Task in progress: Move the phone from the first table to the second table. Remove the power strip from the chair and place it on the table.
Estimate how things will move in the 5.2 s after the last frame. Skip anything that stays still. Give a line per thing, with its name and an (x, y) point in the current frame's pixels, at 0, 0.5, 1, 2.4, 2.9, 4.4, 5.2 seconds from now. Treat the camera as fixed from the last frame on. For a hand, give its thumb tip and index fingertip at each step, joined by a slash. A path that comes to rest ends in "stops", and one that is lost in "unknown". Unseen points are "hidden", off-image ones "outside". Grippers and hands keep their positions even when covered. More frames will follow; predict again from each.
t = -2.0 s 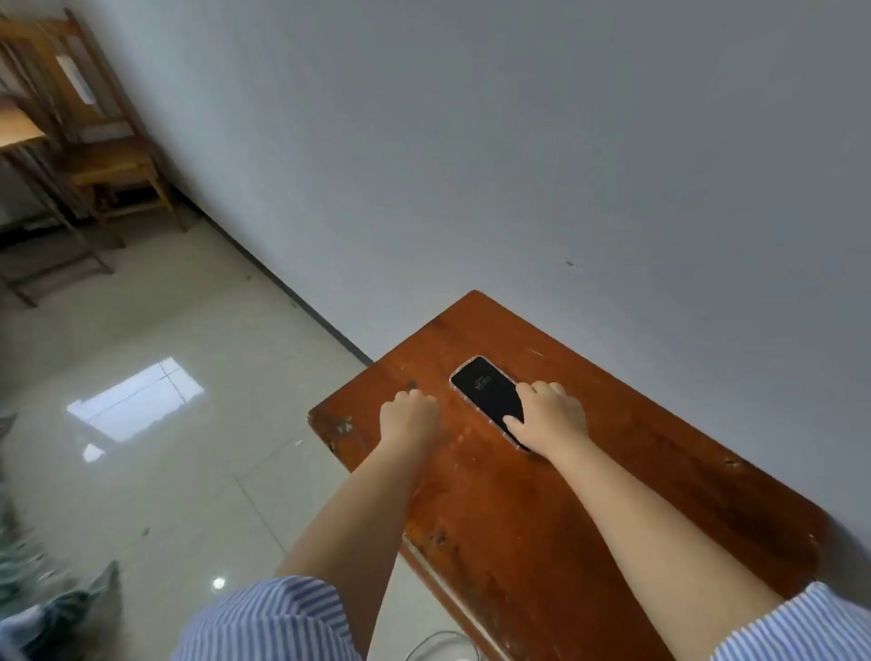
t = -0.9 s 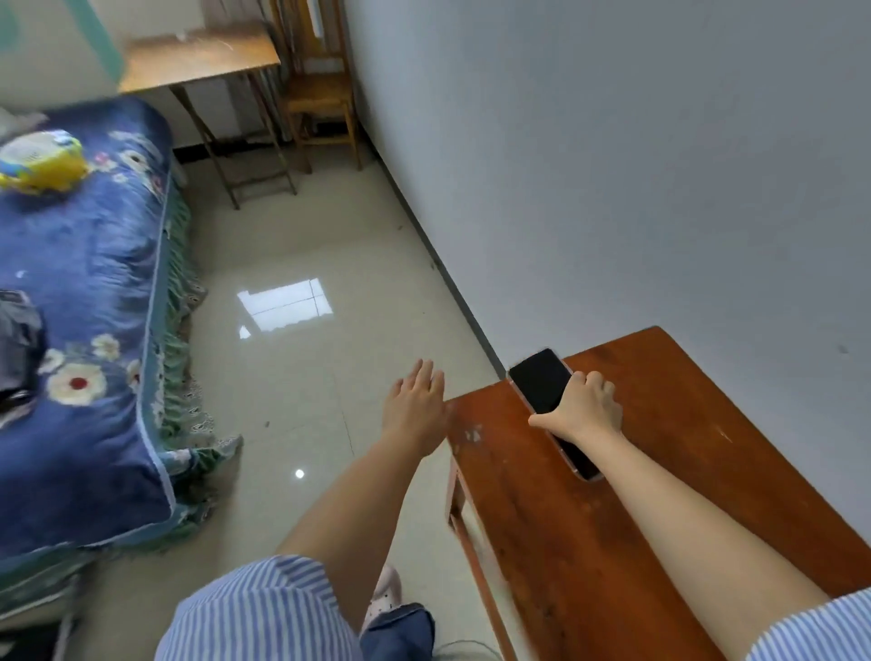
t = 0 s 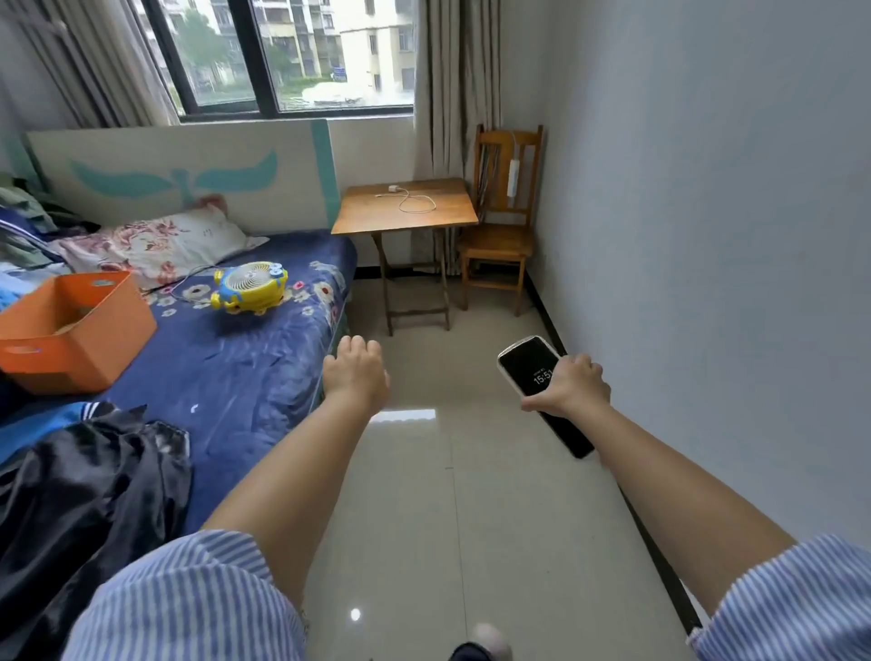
black smartphone in clear case: (550, 394) (459, 242) (427, 204) (367, 218) (361, 219) hidden hidden
left hand: (378, 368)/(368, 354) (370, 226)/(362, 219) (357, 187)/(353, 186) (346, 219)/(340, 218) (347, 226)/(340, 222) (475, 139)/(474, 138) (505, 145)/(504, 149)
right hand: (518, 405)/(559, 373) (439, 244)/(465, 227) (411, 204)/(432, 195) (358, 216)/(367, 209) (352, 216)/(360, 207) (506, 133)/(509, 133) (527, 135)/(524, 136)

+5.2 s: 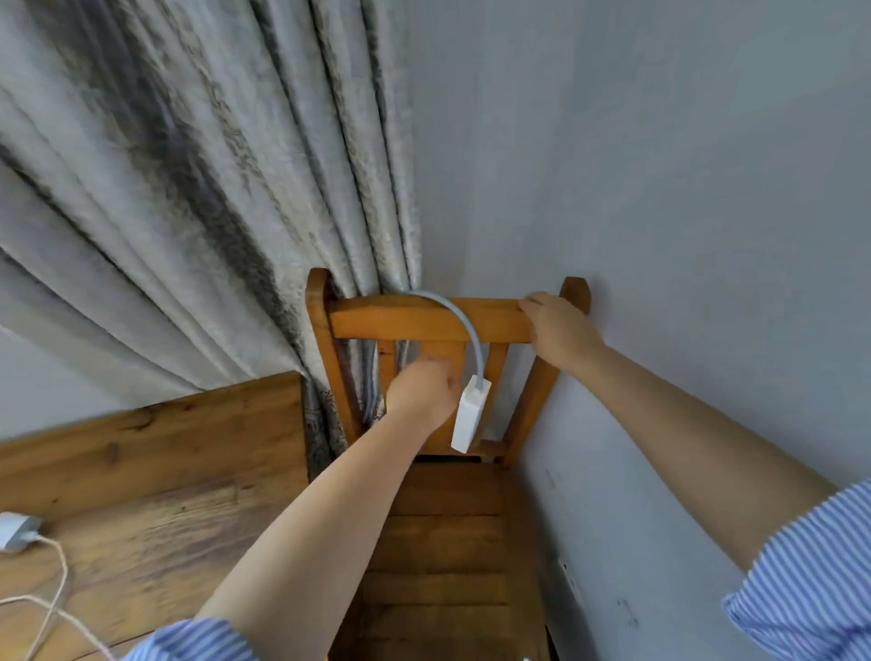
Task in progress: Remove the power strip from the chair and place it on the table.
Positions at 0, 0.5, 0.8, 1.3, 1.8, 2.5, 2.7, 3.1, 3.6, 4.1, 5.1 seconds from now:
white power strip: (470, 414) (471, 412) (415, 449) (292, 375) (273, 440) (211, 430) (212, 414) (157, 573) outside outside (8, 553)
left hand: (449, 371)/(444, 373) (467, 328)/(476, 351) (374, 306)/(397, 327) (248, 221)/(277, 236) (284, 282)/(297, 302) (201, 262)/(203, 295) (227, 268)/(220, 299) (177, 379)/(161, 423) outside outside (145, 513)/(142, 506)
right hand: (538, 323)/(520, 312) (538, 306)/(525, 310) (509, 329)/(503, 304) (431, 327)/(399, 296) (423, 328)/(400, 298) (421, 338)/(400, 308) (419, 326)/(402, 296) (355, 360)/(344, 342) outside outside (228, 531)/(231, 509)

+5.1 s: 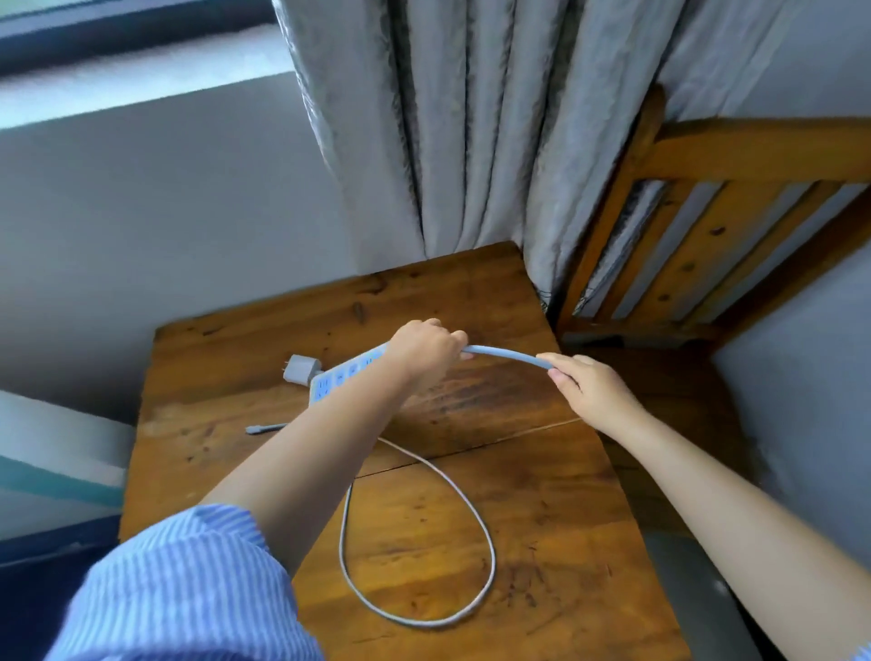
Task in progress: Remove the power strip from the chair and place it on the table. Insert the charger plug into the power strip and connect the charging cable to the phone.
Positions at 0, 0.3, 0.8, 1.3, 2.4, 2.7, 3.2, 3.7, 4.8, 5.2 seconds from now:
white power strip: (357, 373) (343, 357) (397, 366) (416, 361) stops
white charger plug: (301, 369) (301, 369) (301, 369) (301, 369) (295, 370) (312, 367) (411, 359) (400, 359) stops
white charging cable: (416, 525) (416, 525) (416, 525) (416, 525) (376, 461) (399, 488) (459, 495) (466, 487) (466, 486) (457, 489)
left hand: (471, 346)/(455, 344) (464, 317)/(451, 313) (387, 386)/(375, 341) (399, 384)/(384, 336) (269, 442)/(275, 446) (257, 452)/(259, 447) (331, 429)/(333, 428) (339, 430)/(336, 432) (329, 454)/(332, 450) (297, 557)/(306, 536)
right hand: (550, 367)/(537, 351) (546, 334)/(543, 322) (505, 354)/(495, 338) (507, 363)/(503, 332) (291, 383)/(300, 357) (301, 377)/(313, 367) (413, 365)/(408, 338) (406, 358)/(402, 345) (382, 367)/(384, 348) (358, 524)/(371, 516)

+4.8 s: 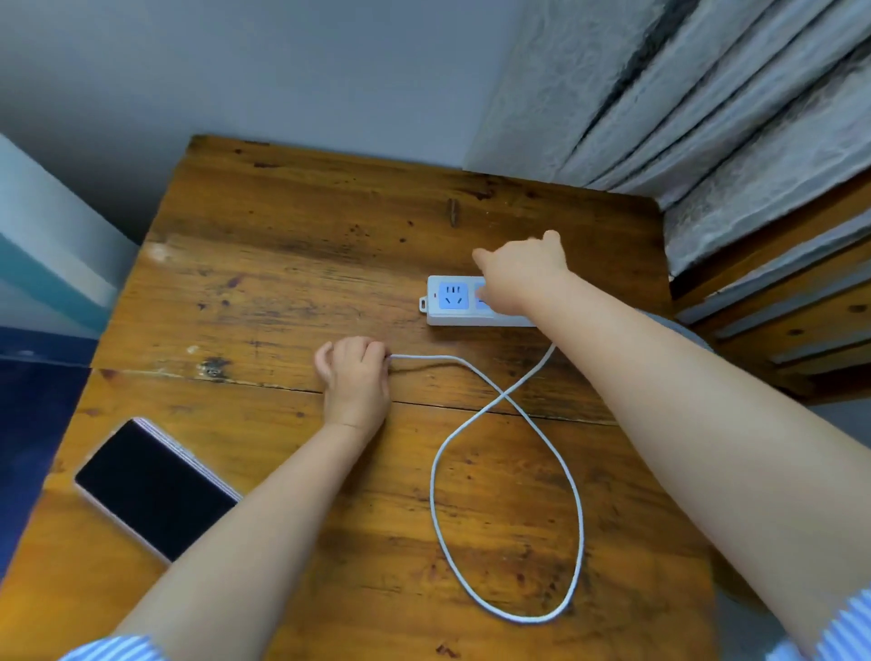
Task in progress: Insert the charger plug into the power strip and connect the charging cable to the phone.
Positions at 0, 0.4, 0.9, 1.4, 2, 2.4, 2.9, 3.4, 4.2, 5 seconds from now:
black smartphone in clear case: (163, 493) (163, 493) (167, 494) (174, 487) (230, 476) (247, 477) (281, 465) (287, 466) (289, 479) (284, 484)
white charging cable: (506, 457) (502, 468) (501, 473) (505, 505) (521, 535) (532, 542) (542, 536) (542, 536) (541, 544) (548, 553)
left hand: (376, 367)/(380, 364) (317, 478)/(333, 457) (205, 482)/(91, 512) (213, 460)/(128, 511) (244, 452)/(226, 475) (261, 454)/(236, 477) (311, 436)/(250, 468) (321, 441)/(246, 469) (323, 454)/(240, 487) (317, 455)/(238, 489)
right hand: (482, 287)/(487, 265) (400, 464)/(411, 458) (337, 513)/(336, 497) (321, 538)/(323, 528) (332, 529)/(330, 521) (344, 539)/(343, 527) (363, 530)/(365, 518) (364, 538)/(366, 524) (366, 559)/(366, 538) (372, 547)/(371, 531)

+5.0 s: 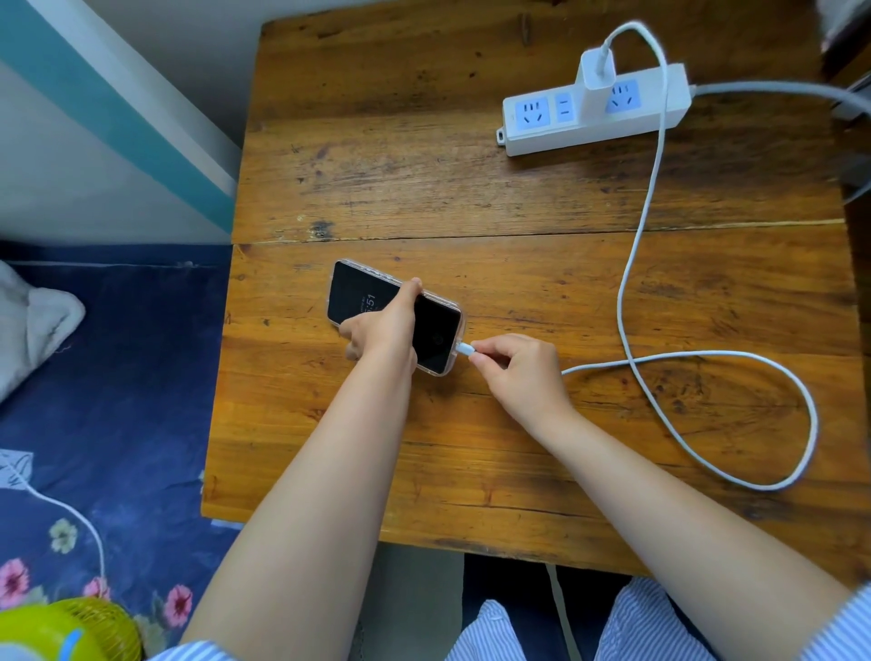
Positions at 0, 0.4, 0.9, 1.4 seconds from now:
black smartphone in clear case: (395, 316) (397, 317) (399, 314) (404, 278)
white charging cable: (653, 357) (653, 361) (659, 356) (639, 300)
left hand: (417, 279)/(358, 322) (419, 282)/(363, 323) (425, 278)/(367, 323) (395, 325)/(367, 293)
right hand: (476, 348)/(474, 338) (470, 352)/(470, 343) (476, 334)/(474, 329) (493, 274)/(488, 274)

